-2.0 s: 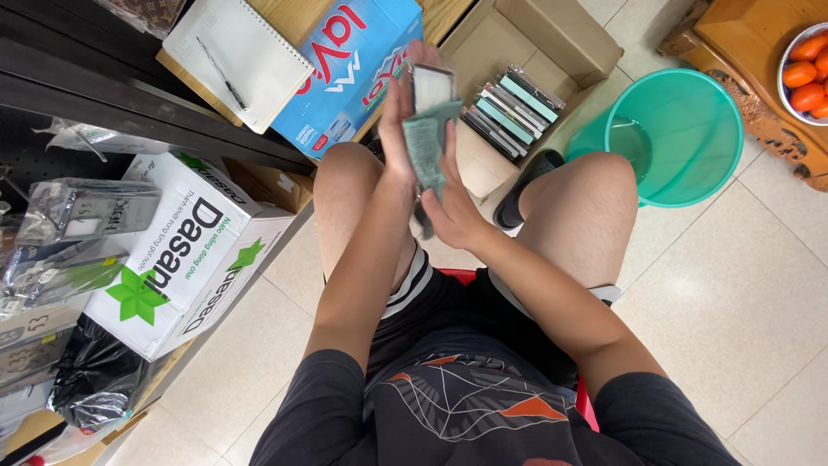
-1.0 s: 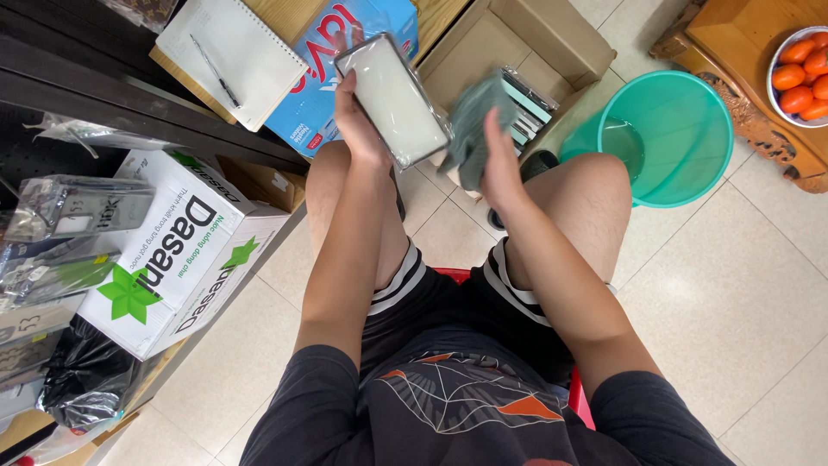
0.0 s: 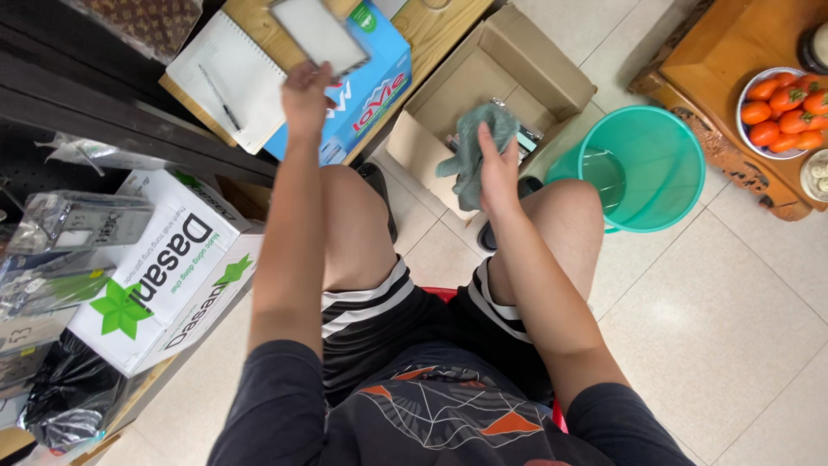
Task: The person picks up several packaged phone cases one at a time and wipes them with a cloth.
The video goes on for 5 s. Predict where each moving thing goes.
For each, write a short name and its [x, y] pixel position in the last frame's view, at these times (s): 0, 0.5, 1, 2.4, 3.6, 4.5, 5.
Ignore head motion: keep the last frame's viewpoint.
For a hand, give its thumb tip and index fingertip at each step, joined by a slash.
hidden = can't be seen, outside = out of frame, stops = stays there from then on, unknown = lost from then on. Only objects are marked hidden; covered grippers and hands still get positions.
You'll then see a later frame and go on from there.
green cleaning cloth: [476, 151] [477, 150] [471, 147] [488, 148] [482, 146] [507, 137] [481, 153]
packaged phone case with plain white insert: [318, 35] [292, 13] [297, 21] stops
packaged phone case with ring and yellow sticker: hidden hidden hidden [456, 98] [444, 143] [460, 145] [440, 186]
left hand: [328, 65]/[319, 62] [306, 45]/[282, 48] [343, 6]/[334, 27] [422, 154]/[424, 156] [383, 251]/[380, 204] [368, 115]/[389, 87] [459, 166]/[461, 124]
right hand: [485, 125]/[487, 121] [484, 128]/[484, 121] [476, 131]/[476, 122] [505, 106]/[497, 101] [458, 129]/[462, 131] [494, 132]/[489, 128] [456, 164]/[454, 159]

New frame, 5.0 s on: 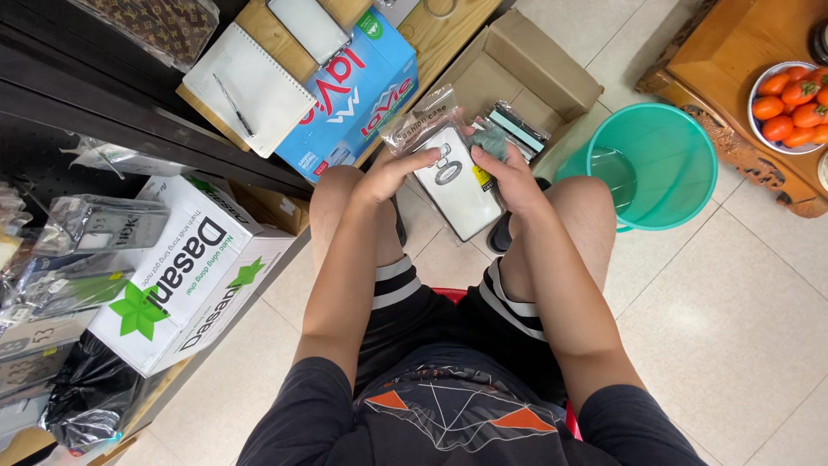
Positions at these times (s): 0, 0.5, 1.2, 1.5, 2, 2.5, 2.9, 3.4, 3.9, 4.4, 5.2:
green cleaning cloth: [490, 144] [522, 128] [477, 142] [447, 165] [471, 153] [490, 154] [463, 150] [458, 138] [470, 136] [475, 134] [481, 132]
packaged phone case with ring and yellow sticker: [450, 176] [435, 155] [440, 156] [447, 154] [460, 151] [474, 148] [436, 142] [439, 150] [441, 151] [442, 152] [452, 165]
left hand: [469, 153]/[470, 115] [431, 131]/[428, 97] [441, 154]/[438, 99] [467, 157]/[467, 134] [478, 191]/[480, 175] [458, 181]/[487, 136] [433, 159]/[442, 104] [442, 164]/[447, 116] [469, 194]/[485, 173] [442, 160]/[445, 103] [472, 198]/[490, 169]
right hand: [466, 155]/[464, 151] [578, 88]/[551, 108] [480, 136]/[474, 152] [438, 171]/[441, 152] [467, 137]/[475, 131] [516, 102]/[506, 114] [492, 122]/[469, 133] [462, 154]/[466, 147] [473, 116]/[476, 128] [468, 160]/[469, 149] [490, 121]/[492, 124]

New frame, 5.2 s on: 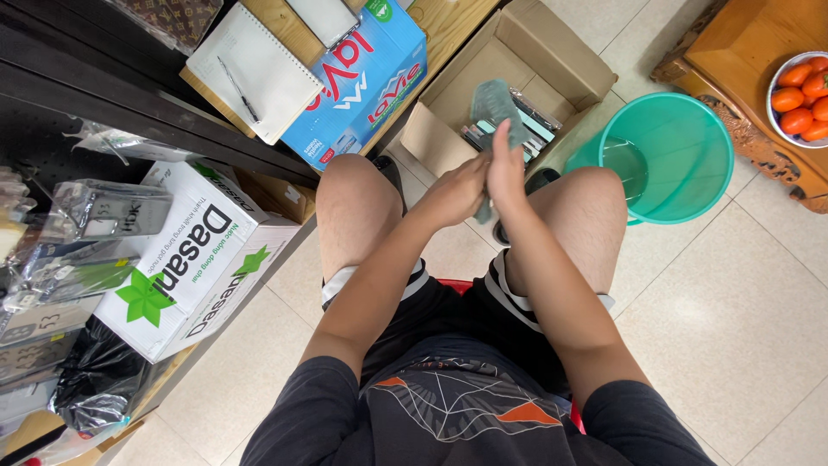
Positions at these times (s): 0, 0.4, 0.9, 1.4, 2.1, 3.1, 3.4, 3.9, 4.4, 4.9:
green cleaning cloth: [494, 123] [497, 146] [483, 175] [492, 123] [494, 128] [496, 134] [498, 133] [480, 139] [488, 123] [476, 124]
packaged phone case with ring and yellow sticker: [464, 157] [470, 165] [468, 158] [455, 158] hidden [486, 160] [463, 139] [470, 159] [444, 135] hidden
left hand: [482, 190]/[501, 161] [478, 146]/[481, 101] [491, 159]/[490, 118] [460, 136]/[456, 100] [488, 188]/[490, 179] [482, 194]/[493, 179] [467, 152]/[474, 100] [473, 186]/[478, 176] [442, 151]/[446, 106] [470, 179]/[472, 182]
right hand: [504, 112]/[504, 114] [501, 110]/[504, 126] [492, 134]/[480, 146] [489, 112]/[506, 138] [508, 108]/[506, 118] [504, 112]/[503, 115] [518, 111]/[515, 114] [486, 126]/[488, 113] [483, 131]/[487, 118] [478, 128]/[502, 103]

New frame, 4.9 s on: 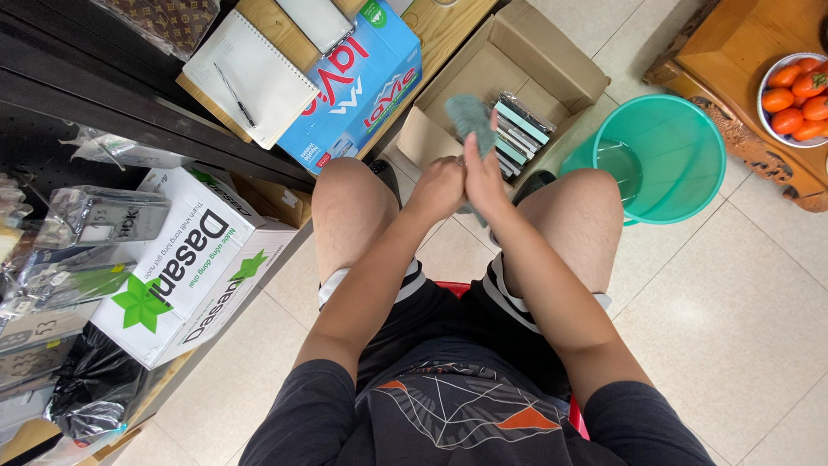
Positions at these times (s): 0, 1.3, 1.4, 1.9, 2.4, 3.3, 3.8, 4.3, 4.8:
green cleaning cloth: [470, 127] [491, 131] [501, 133] [477, 139] [487, 125] [496, 125] [492, 137] [457, 137] [496, 133]
packaged phone case with ring and yellow sticker: hidden [481, 146] [472, 137] [436, 168] [462, 148] [466, 140] [487, 166] [485, 158] [483, 149]
left hand: [466, 181]/[467, 184] [476, 165]/[493, 135] [471, 153]/[474, 125] [473, 177]/[480, 177] [456, 158]/[470, 137] [466, 158]/[469, 128] [477, 180]/[500, 147] [466, 168]/[463, 154] [486, 168]/[499, 136]
right hand: [472, 130]/[495, 106] [519, 102]/[494, 107] [516, 114]/[512, 118] [486, 119]/[493, 111] [486, 151]/[483, 138] [494, 141]/[488, 133] [507, 94]/[508, 127] [452, 162]/[464, 125] [515, 101]/[499, 118]

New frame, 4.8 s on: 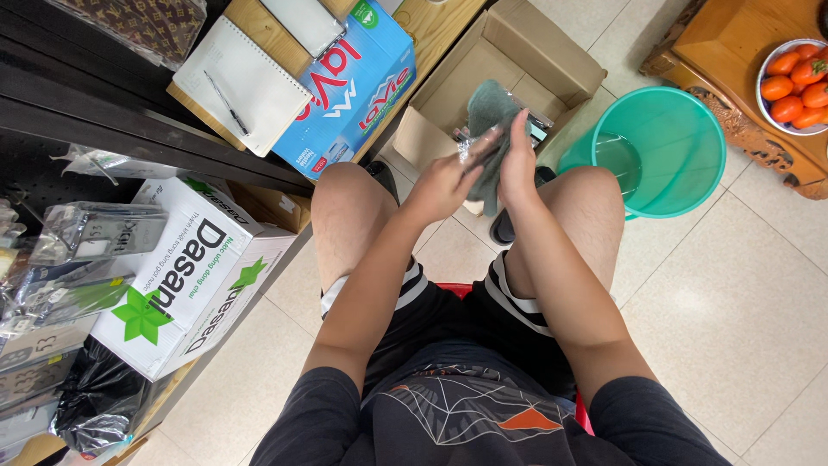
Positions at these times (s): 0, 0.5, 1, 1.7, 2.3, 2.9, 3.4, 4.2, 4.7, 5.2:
green cleaning cloth: [492, 132] [467, 129] [467, 163] [460, 150] [451, 142] [501, 133] [456, 154] [473, 144] [489, 135] [499, 140]
packaged phone case with ring and yellow sticker: [479, 149] [459, 145] [439, 141] [431, 137] [445, 139] [459, 142] [452, 141] [442, 139] [454, 144] [448, 147]
left hand: [483, 168]/[495, 134] [461, 177]/[468, 177] [448, 128]/[414, 86] [443, 138]/[427, 89] [460, 173]/[470, 138] [459, 160]/[468, 113] [464, 183]/[478, 149] [442, 162]/[442, 107] [456, 167]/[459, 112] [450, 167]/[451, 117]
right hand: [509, 100]/[494, 116] [477, 142]/[493, 104] [492, 135]/[465, 128] [488, 153]/[463, 158] [448, 160]/[435, 131] [508, 126]/[485, 124] [461, 143]/[443, 120] [506, 112]/[499, 124] [486, 120]/[488, 110] [480, 137]/[493, 173]

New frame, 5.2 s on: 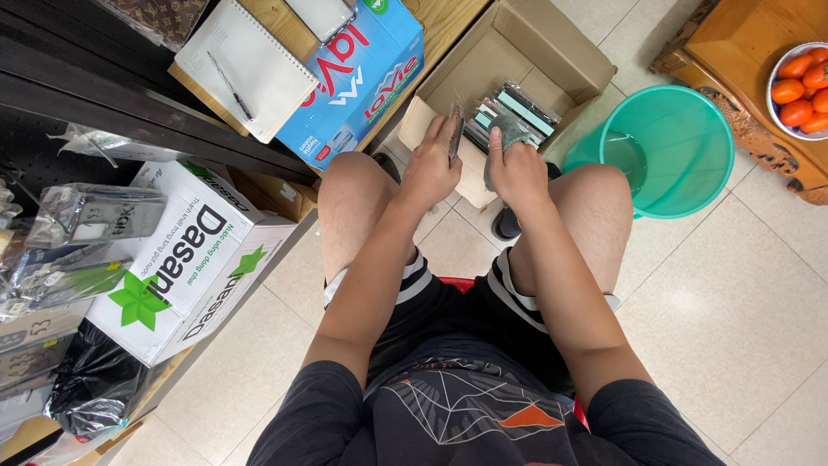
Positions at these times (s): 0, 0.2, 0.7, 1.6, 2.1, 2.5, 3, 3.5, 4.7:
green cleaning cloth: [507, 135] [494, 146] [494, 137] [491, 130] [496, 136] [516, 119] [517, 127] [512, 124] [502, 126]
packaged phone case with ring and yellow sticker: [455, 140] [452, 137] [448, 137] [450, 138] [443, 141] [446, 177] [446, 189] [437, 176] [424, 155]
left hand: [456, 160]/[459, 109] [452, 161]/[455, 108] [449, 156]/[450, 104] [453, 157]/[457, 109] [449, 153]/[449, 101] [442, 164]/[450, 137] [461, 175]/[478, 147] [434, 161]/[442, 140] [402, 134]/[415, 95]
right hand: [488, 131]/[499, 168] [505, 116]/[504, 150] [492, 115]/[493, 112] [517, 95]/[523, 124] [478, 140]/[500, 115] [523, 117]/[525, 105] [531, 103]/[528, 105] [526, 110]/[526, 112] [587, 129]/[513, 106]

